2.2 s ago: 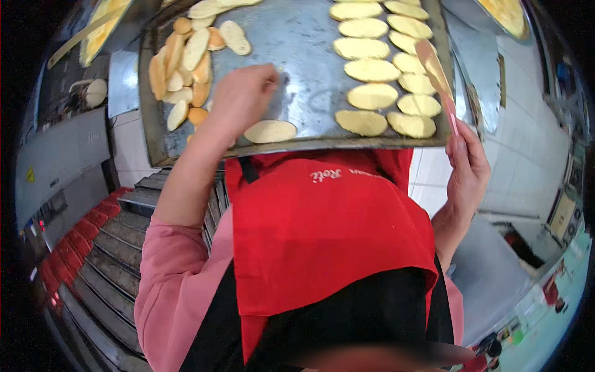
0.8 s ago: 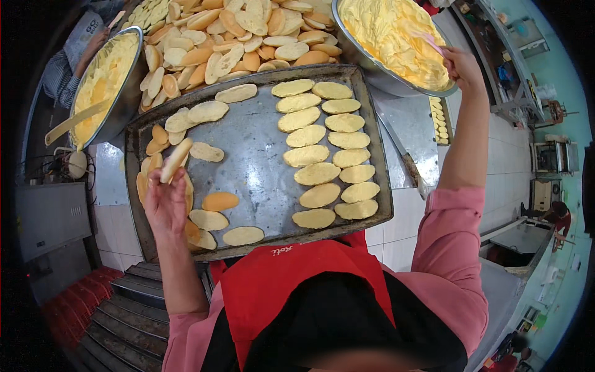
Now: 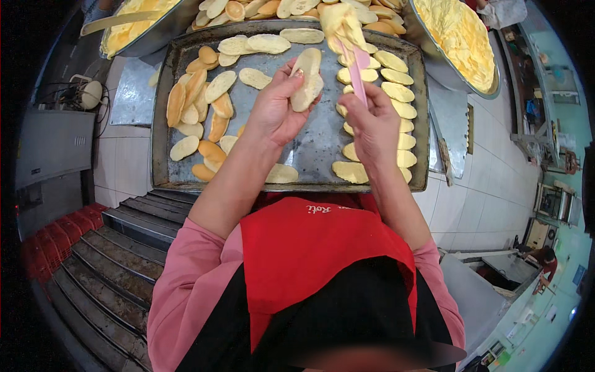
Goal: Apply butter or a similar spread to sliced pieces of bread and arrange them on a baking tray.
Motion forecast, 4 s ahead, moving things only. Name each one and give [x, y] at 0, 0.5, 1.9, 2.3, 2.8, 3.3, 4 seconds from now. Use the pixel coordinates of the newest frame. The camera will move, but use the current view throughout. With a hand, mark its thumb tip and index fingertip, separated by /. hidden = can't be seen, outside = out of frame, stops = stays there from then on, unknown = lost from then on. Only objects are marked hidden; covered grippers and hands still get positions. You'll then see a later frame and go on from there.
pink spatula: [353, 65] [309, 34] [303, 94] [324, 68] [330, 120] [314, 86] [342, 97]
oval bread slice: [306, 79] [285, 76] [267, 80] [287, 93] [273, 76] [270, 65] [285, 59]
left hand: [303, 74]/[306, 63] [279, 73]/[277, 59] [237, 67]/[262, 57] [266, 69]/[282, 63] [254, 69]/[254, 54] [255, 67]/[247, 51] [268, 85]/[259, 64]
right hand: [350, 97]/[351, 84] [298, 67]/[309, 50] [347, 121]/[332, 104] [366, 107]/[350, 87] [378, 141]/[363, 127] [352, 126]/[342, 105] [372, 135]/[363, 122]

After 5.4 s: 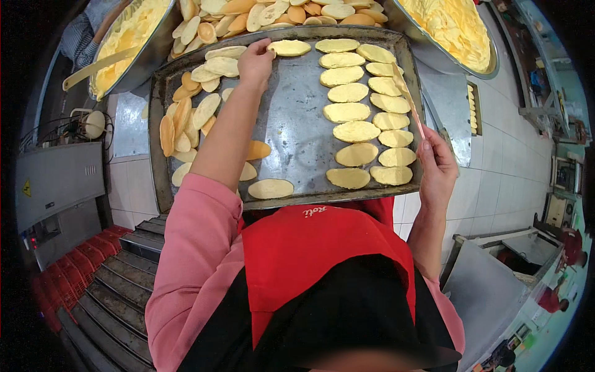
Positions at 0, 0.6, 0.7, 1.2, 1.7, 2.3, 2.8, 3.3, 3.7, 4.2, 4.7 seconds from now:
pink spatula: [409, 100] [342, 74] [364, 75] [381, 93] [361, 65] [324, 102] [332, 92] [330, 144] [336, 111] [325, 108] [458, 76]
wide pale bread slice: [223, 66] [223, 66] [223, 66] [236, 58] [313, 121] [305, 122] [293, 127] [277, 104] [280, 90] [265, 76] [253, 77]
left hand: [273, 49]/[270, 40] [307, 83]/[311, 76] [283, 87]/[286, 80] [241, 70]/[246, 56] [299, 100]/[312, 101] [290, 95]/[310, 85] [282, 103]/[295, 87] [275, 101]/[271, 68] [269, 96]/[256, 62] [251, 90]/[233, 63] [234, 91]/[216, 67]
right hand: [424, 143]/[423, 128] [372, 117]/[365, 99] [385, 119]/[381, 100] [393, 135]/[396, 117] [342, 114]/[348, 99] [357, 135]/[354, 119] [365, 131]/[355, 113] [372, 161]/[362, 148] [367, 148]/[355, 139] [358, 148]/[348, 127] [464, 101]/[462, 86]

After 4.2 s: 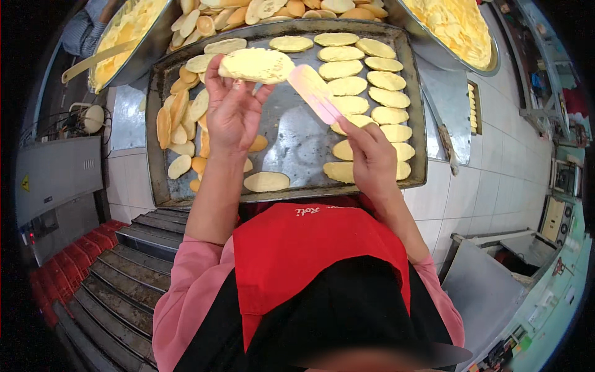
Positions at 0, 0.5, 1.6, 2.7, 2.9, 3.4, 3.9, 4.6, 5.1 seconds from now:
pink spatula: [321, 100] [457, 68] [380, 78] [320, 84] [336, 73] [336, 92] [329, 103] [325, 112] [320, 121]
wide pale bread slice: [257, 66] [244, 68] [323, 56] [295, 103] [296, 87] [278, 90] [276, 97] [276, 96] [271, 82]
left hand: [244, 81]/[226, 55] [227, 83]/[210, 59] [300, 63]/[295, 34] [268, 85]/[274, 62] [277, 90]/[273, 64] [258, 88]/[257, 59] [260, 84]/[269, 60] [267, 80]/[280, 61] [250, 71]/[262, 45]
right hand: [355, 141]/[344, 119] [464, 93]/[461, 78] [410, 114]/[406, 97] [369, 120]/[361, 101] [367, 123]/[358, 101] [385, 136]/[371, 113] [378, 143]/[364, 126] [378, 147]/[360, 132] [372, 151]/[360, 138]

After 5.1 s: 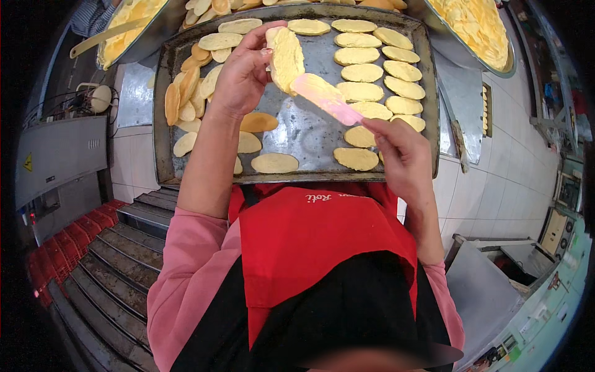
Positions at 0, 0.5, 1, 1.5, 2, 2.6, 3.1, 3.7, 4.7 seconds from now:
pink spatula: [333, 103] [334, 88] [344, 70] [407, 84] [413, 94] [516, 31] [496, 26] [398, 9] [348, 43]
wide pale bread slice: [285, 60] [263, 32] [275, 30] [309, 42] stops
golden-crusted bread slice: [172, 103] [172, 103] [172, 103] [172, 103] [165, 104] [157, 105] [228, 68] [358, 55] [316, 72]
left hand: [264, 50]/[278, 26] [243, 43]/[238, 19] [262, 50]/[236, 24] [295, 52]/[283, 36] [190, 66]/[187, 58] [149, 97]/[145, 88] [210, 63]/[218, 59] [343, 55]/[340, 45] [293, 52]/[310, 42]
right hand: [384, 138]/[373, 123] [370, 128]/[365, 111] [375, 112]/[366, 97] [420, 130]/[413, 114] [425, 134]/[420, 120] [527, 65]/[524, 57] [507, 41]/[499, 36] [390, 45]/[397, 30] [387, 91]/[376, 68]

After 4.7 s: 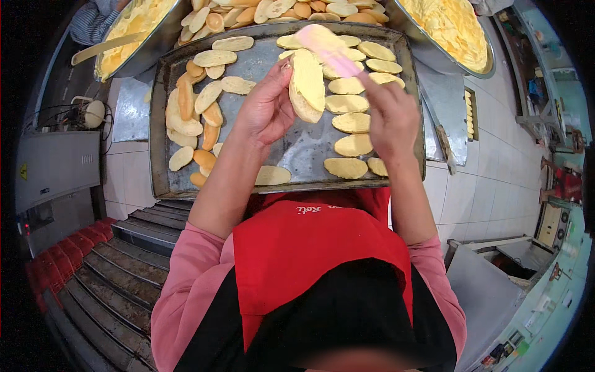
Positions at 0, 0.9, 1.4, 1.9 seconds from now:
pink spatula: [335, 58] [332, 84] [329, 82] [360, 81]
golden-crusted bread slice: [307, 86] [271, 59] [274, 70] [276, 83]
left hand: [285, 67]/[300, 58] [266, 79]/[241, 59] [256, 89]/[240, 66] [262, 86]/[258, 68]
right hand: [372, 101]/[361, 80] [361, 116]/[351, 103] [363, 119]/[356, 103] [388, 117]/[381, 103]

